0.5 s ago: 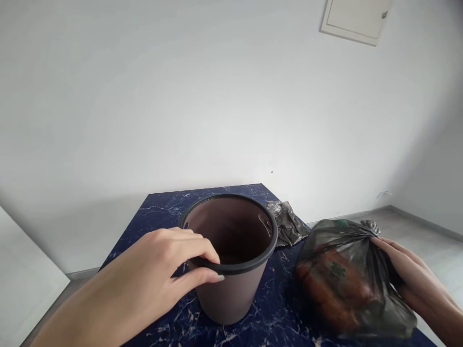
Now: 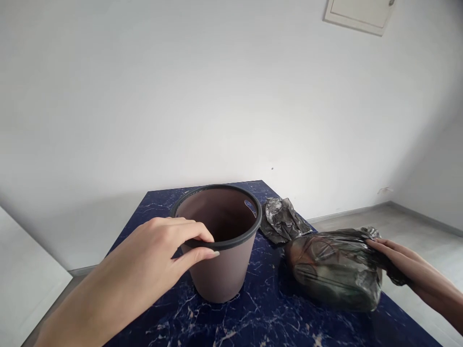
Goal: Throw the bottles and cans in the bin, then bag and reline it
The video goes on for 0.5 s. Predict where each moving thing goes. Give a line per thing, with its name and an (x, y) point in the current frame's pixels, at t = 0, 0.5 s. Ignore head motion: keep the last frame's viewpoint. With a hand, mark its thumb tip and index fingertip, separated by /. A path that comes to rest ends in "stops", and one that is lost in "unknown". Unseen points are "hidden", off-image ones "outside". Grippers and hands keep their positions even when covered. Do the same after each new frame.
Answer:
brown plastic bin with dark rim: (219, 244) (205, 229)
left hand: (216, 245)/(214, 249) (205, 224)/(204, 228)

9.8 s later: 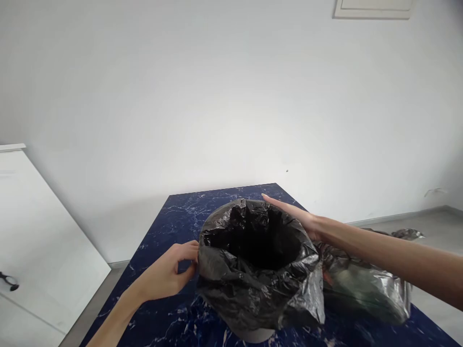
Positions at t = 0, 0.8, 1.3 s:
brown plastic bin with dark rim: (255, 284) (254, 273) (255, 260)
empty black bin liner: (259, 260) (252, 263) (255, 251)
left hand: (203, 259)/(202, 275) (228, 293)/(202, 207) (229, 308)/(232, 250)
right hand: (263, 194)/(248, 220) (283, 289)/(264, 250) (274, 265)/(285, 252)

